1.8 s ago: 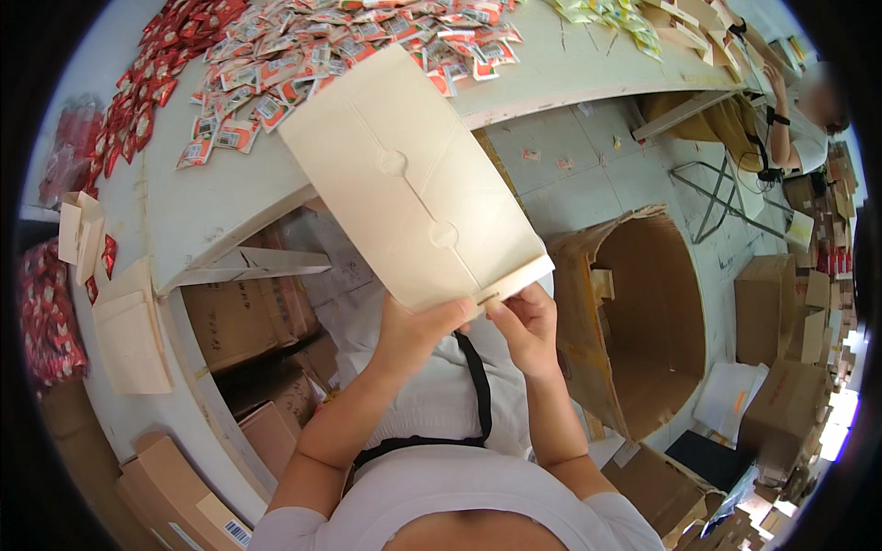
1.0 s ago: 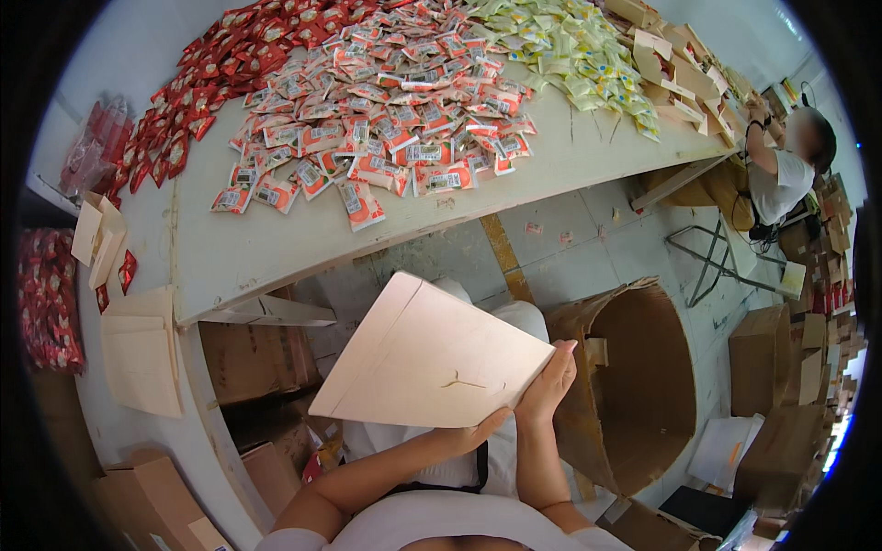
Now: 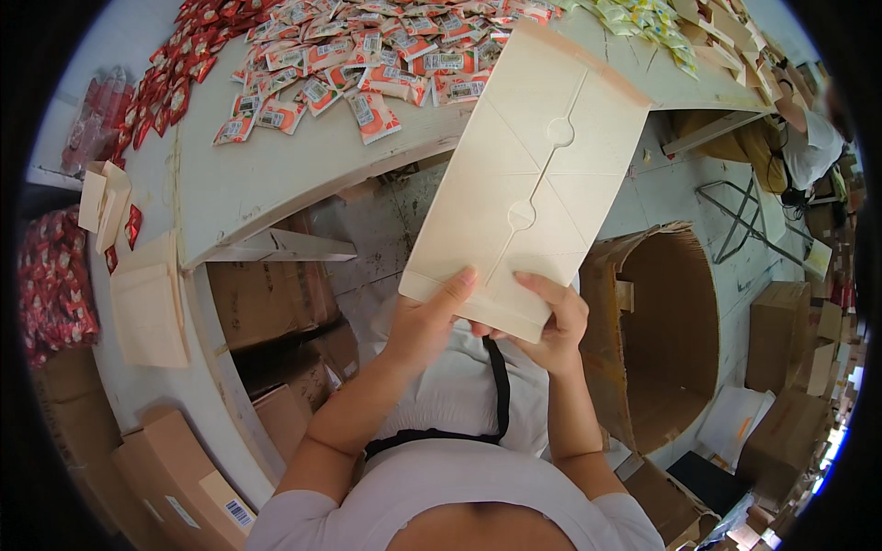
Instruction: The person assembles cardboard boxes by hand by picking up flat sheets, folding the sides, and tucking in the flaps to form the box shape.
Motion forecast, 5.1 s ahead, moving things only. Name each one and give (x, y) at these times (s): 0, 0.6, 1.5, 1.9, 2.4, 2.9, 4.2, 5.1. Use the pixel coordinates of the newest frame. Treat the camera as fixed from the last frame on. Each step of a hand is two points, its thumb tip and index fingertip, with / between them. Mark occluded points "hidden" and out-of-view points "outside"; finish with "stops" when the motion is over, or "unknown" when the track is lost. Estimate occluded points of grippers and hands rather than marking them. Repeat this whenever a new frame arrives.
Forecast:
cream folding cardboard box: (531, 182) (498, 197) (454, 197) (457, 216) (470, 282) (464, 293) (506, 280) (467, 287)
left hand: (465, 269)/(477, 262) (469, 314)/(469, 296) (474, 314)/(474, 299) (474, 330)/(472, 310) (459, 316)/(466, 289) (466, 331)/(476, 297) (487, 325)/(465, 325) (462, 388)/(474, 324)
right hand: (491, 321)/(526, 276) (514, 310)/(562, 249) (493, 323)/(488, 316) (546, 299)/(538, 309) (457, 331)/(539, 238) (462, 326)/(520, 248) (494, 313)/(494, 283) (482, 282)/(477, 296)

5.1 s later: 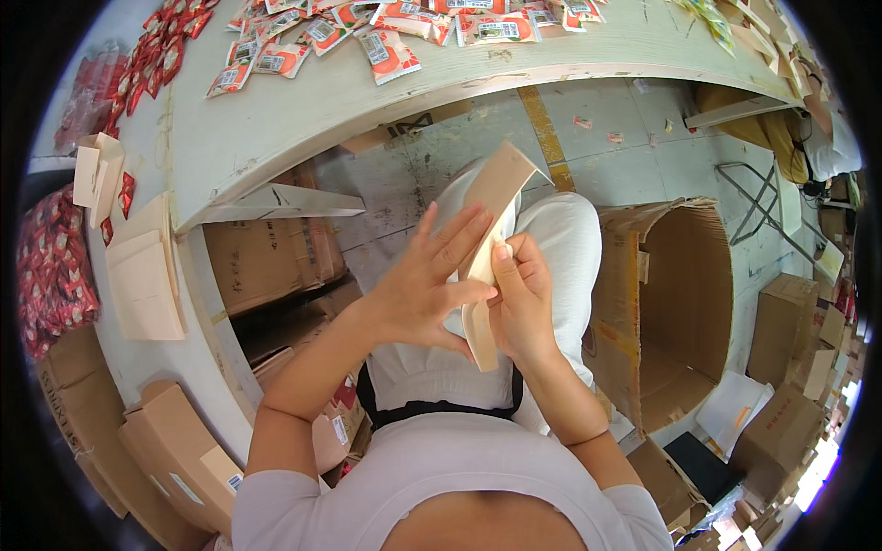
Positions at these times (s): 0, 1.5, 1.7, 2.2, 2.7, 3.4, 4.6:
cream folding cardboard box: (489, 248) (490, 259) (493, 256) (498, 253) (478, 256) (448, 274) (454, 245)
left hand: (479, 360)/(497, 291) (459, 398)/(512, 333) (470, 380)/(526, 329) (466, 366)/(522, 310) (459, 352)/(522, 298) (467, 328)/(494, 273) (424, 315)/(415, 181)
right hand: (506, 244)/(499, 259) (549, 270)/(473, 231) (551, 253)/(486, 224) (548, 272)/(495, 235) (524, 283)/(479, 238) (497, 288)/(468, 245) (479, 326)/(467, 299)

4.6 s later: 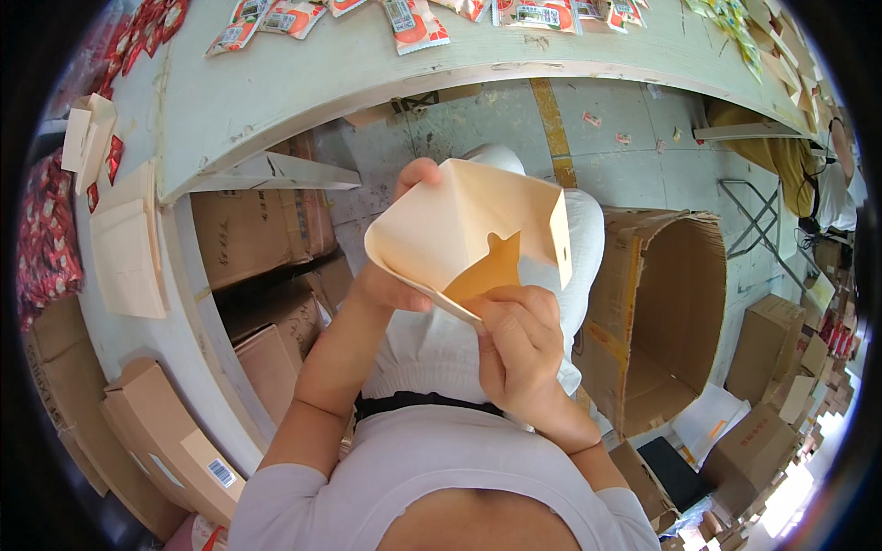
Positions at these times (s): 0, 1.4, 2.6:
cream folding cardboard box: (469, 241) (511, 238) (498, 292)
left hand: (432, 316)/(433, 166) (449, 279)/(447, 193) (464, 252)/(464, 219)
right hand: (483, 327)/(476, 300) (540, 311)/(593, 226) (569, 289)/(539, 264)

